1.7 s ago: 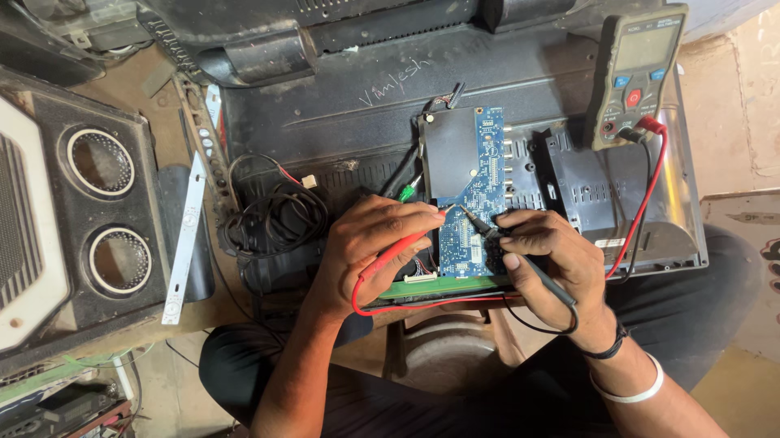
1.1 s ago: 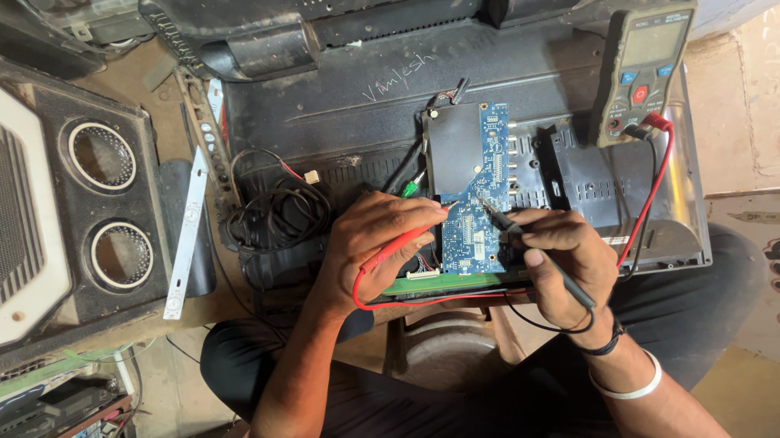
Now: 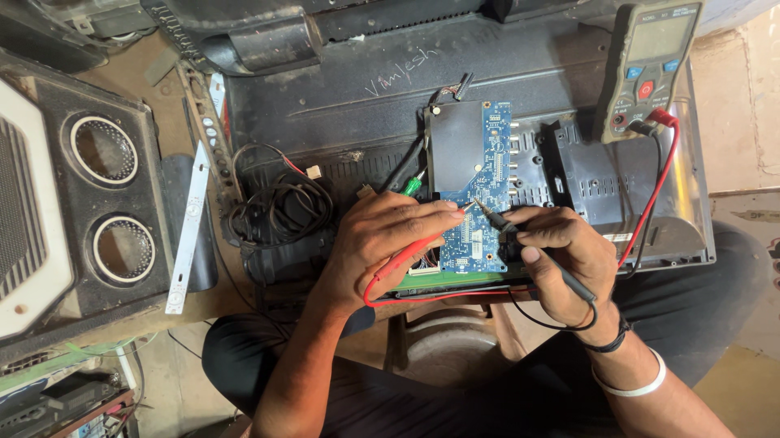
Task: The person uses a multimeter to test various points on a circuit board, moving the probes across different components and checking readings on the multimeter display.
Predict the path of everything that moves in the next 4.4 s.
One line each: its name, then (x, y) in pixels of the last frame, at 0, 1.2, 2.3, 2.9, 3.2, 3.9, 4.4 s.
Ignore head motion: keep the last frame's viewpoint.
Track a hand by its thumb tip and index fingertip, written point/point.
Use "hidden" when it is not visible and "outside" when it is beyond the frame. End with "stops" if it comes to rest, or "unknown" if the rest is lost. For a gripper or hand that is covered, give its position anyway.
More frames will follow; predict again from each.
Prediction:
red multimeter probe: (411, 252) (409, 248) (399, 229) (401, 234) (391, 222) (390, 220) (384, 218)
left hand: (441, 242)/(457, 215) (439, 238)/(455, 211) (432, 231)/(438, 213) (435, 234)/(441, 214) (423, 227)/(430, 211) (420, 224)/(427, 215) (416, 219)/(422, 201)
right hand: (526, 243)/(529, 242) (531, 245)/(533, 245) (526, 248)/(531, 249) (525, 247)/(529, 246) (531, 251)/(533, 250) (527, 252)/(530, 251) (502, 263)/(513, 225)

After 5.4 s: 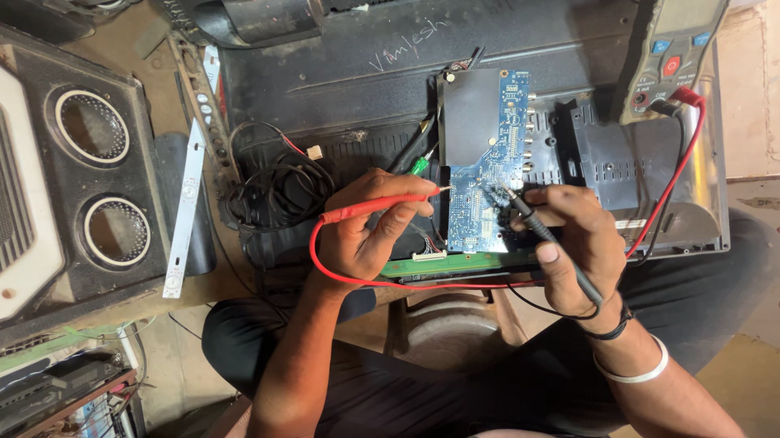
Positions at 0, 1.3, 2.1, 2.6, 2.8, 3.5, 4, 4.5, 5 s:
red multimeter probe: (380, 204) (387, 207) (387, 207) (397, 218) (398, 219) (392, 208) stops
black multimeter probe: (550, 243) (532, 261) (531, 266) (530, 266) (529, 266) (529, 264) (530, 265) (529, 265) (547, 237)
left hand: (417, 204)/(427, 188) (422, 211)/(428, 197) (423, 209)/(427, 196) (433, 222)/(442, 203) (435, 223)/(443, 204) (424, 217)/(431, 212) stops
right hand: (546, 249)/(554, 202) (501, 242)/(494, 224) (495, 253)/(490, 237) (495, 249)/(490, 236) (495, 249)/(491, 235) (497, 248)/(492, 234) (497, 250)/(492, 234) (498, 248)/(492, 234) (519, 220)/(540, 198)

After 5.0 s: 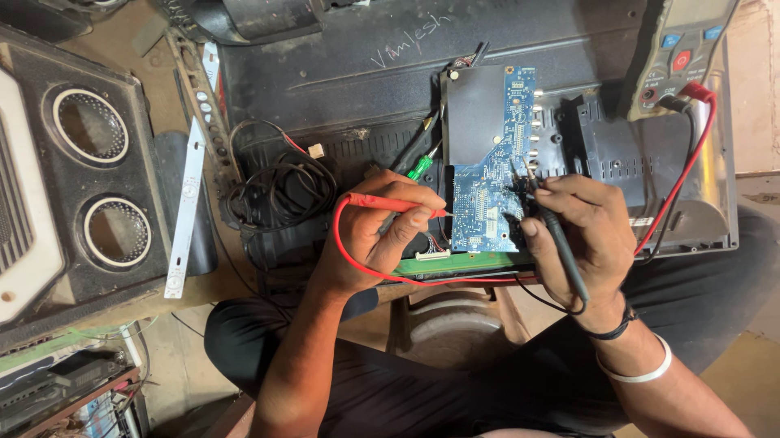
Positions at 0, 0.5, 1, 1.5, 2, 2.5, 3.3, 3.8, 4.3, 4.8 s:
red multimeter probe: (395, 204) (393, 202) (398, 205) (397, 204) (396, 203) (404, 207) (410, 209) (410, 211) (394, 204) (397, 207)
black multimeter probe: (555, 235) (554, 238) (556, 237) (570, 234) (567, 236) (552, 242) (530, 241) (532, 241) (518, 242) (520, 242)
left hand: (427, 212)/(437, 207) (424, 210)/(434, 203) (431, 211)/(437, 201) (429, 209)/(438, 199) (428, 209)/(437, 201) (435, 208)/(444, 175) (432, 214)/(446, 180) (435, 213)/(448, 180) (420, 201)/(434, 176) (423, 201)/(434, 178)
right hand: (526, 218)/(548, 195) (526, 219)/(551, 205) (525, 221)/(542, 213) (540, 210)/(550, 207) (532, 214)/(541, 209) (516, 228)/(524, 214) (508, 231)/(506, 208) (509, 232)/(509, 208) (498, 236)/(493, 216) (500, 234)/(495, 214)

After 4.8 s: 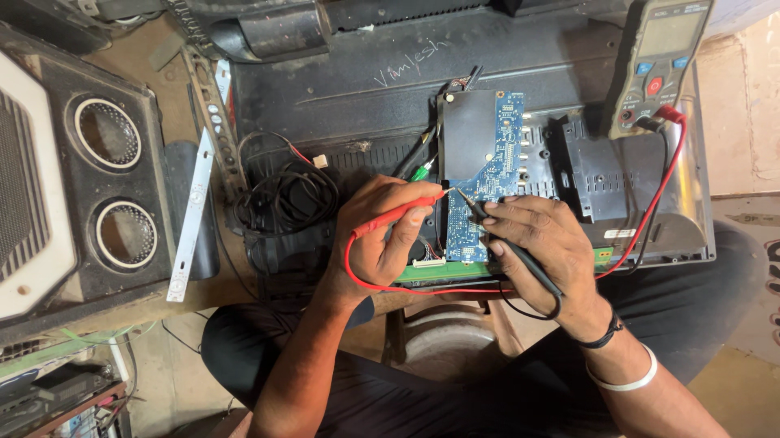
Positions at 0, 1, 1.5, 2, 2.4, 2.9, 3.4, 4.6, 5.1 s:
red multimeter probe: (399, 213) (401, 212) (411, 224) (411, 222) (413, 223) (411, 226) (411, 225) (419, 240) (423, 241)
black multimeter probe: (514, 249) (524, 249) (530, 250) (532, 251) (544, 254) (542, 255) (545, 253) (539, 236) (538, 237)
left hand: (423, 208)/(434, 187) (429, 207)/(437, 184) (440, 222)/(450, 196) (439, 219)/(449, 192) (444, 225)/(453, 201) (445, 224)/(453, 202) (445, 224)/(453, 202) (446, 235)/(471, 195) (450, 230)/(472, 194)
right hand: (495, 242)/(491, 223) (503, 237)/(502, 222) (509, 239)/(504, 221) (512, 239)/(510, 226) (520, 237)/(519, 229) (517, 238)/(515, 227) (524, 235)/(523, 226) (517, 227)/(513, 211) (515, 229)/(511, 210)

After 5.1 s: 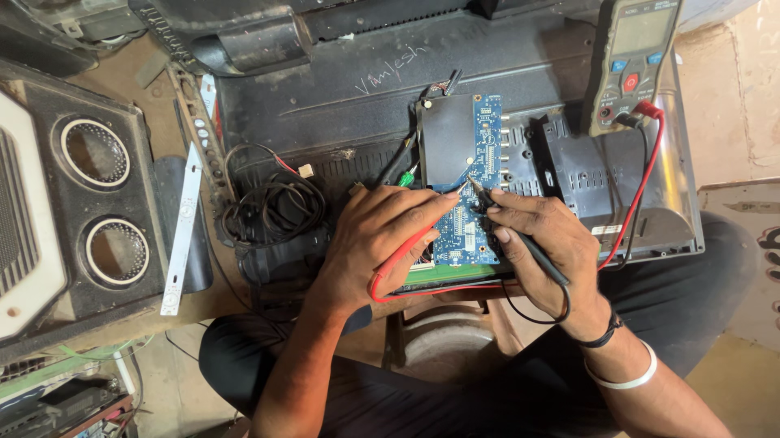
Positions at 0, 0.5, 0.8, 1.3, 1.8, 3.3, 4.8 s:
red multimeter probe: (408, 245) (410, 241) (412, 239) (410, 240) (394, 230) (395, 226) (395, 236)
black multimeter probe: (523, 236) (527, 240) (544, 237) (542, 245) (561, 282) (569, 290) (502, 271)
left hand: (436, 233)/(454, 197) (435, 232)/(453, 196) (437, 231)/(456, 194) (438, 229)/(455, 195) (426, 233)/(434, 210) (425, 223)/(432, 196) (427, 238)/(434, 202)
right hand: (500, 229)/(495, 211) (504, 230)/(500, 214) (525, 219)/(523, 210) (526, 224)/(526, 218) (554, 286)/(529, 240) (522, 265)/(531, 240) (459, 265)/(478, 240)

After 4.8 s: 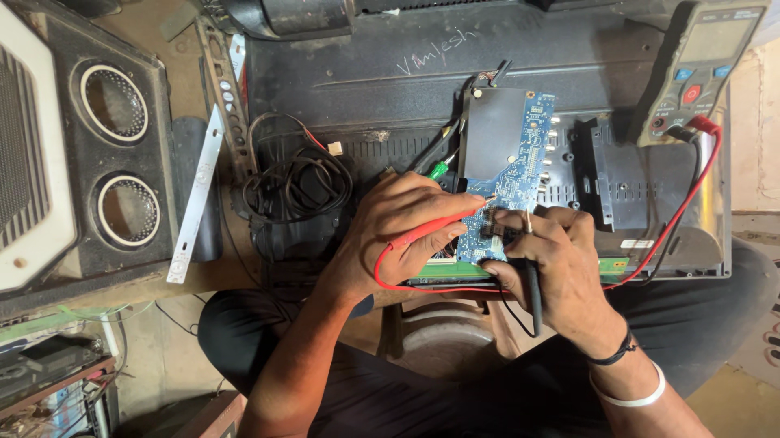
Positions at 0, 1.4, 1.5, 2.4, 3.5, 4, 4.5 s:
red multimeter probe: (430, 227) (443, 228) (437, 229) (509, 221) (517, 232) (503, 229) (509, 227)
black multimeter probe: (533, 275) (551, 265) (554, 265) (561, 268) (556, 272) (561, 268) (559, 267)
left hand: (463, 233)/(476, 196) (474, 236)/(487, 211) (470, 234)/(484, 211) (503, 214)/(522, 187) (510, 241)/(539, 209) (494, 222)/(522, 209) (509, 227)/(523, 211)
right hand: (485, 264)/(513, 241) (490, 267)/(542, 237) (492, 266)/(544, 235) (512, 248)/(552, 233) (506, 253)/(549, 232) (510, 249)/(553, 234) (511, 247)/(552, 230)

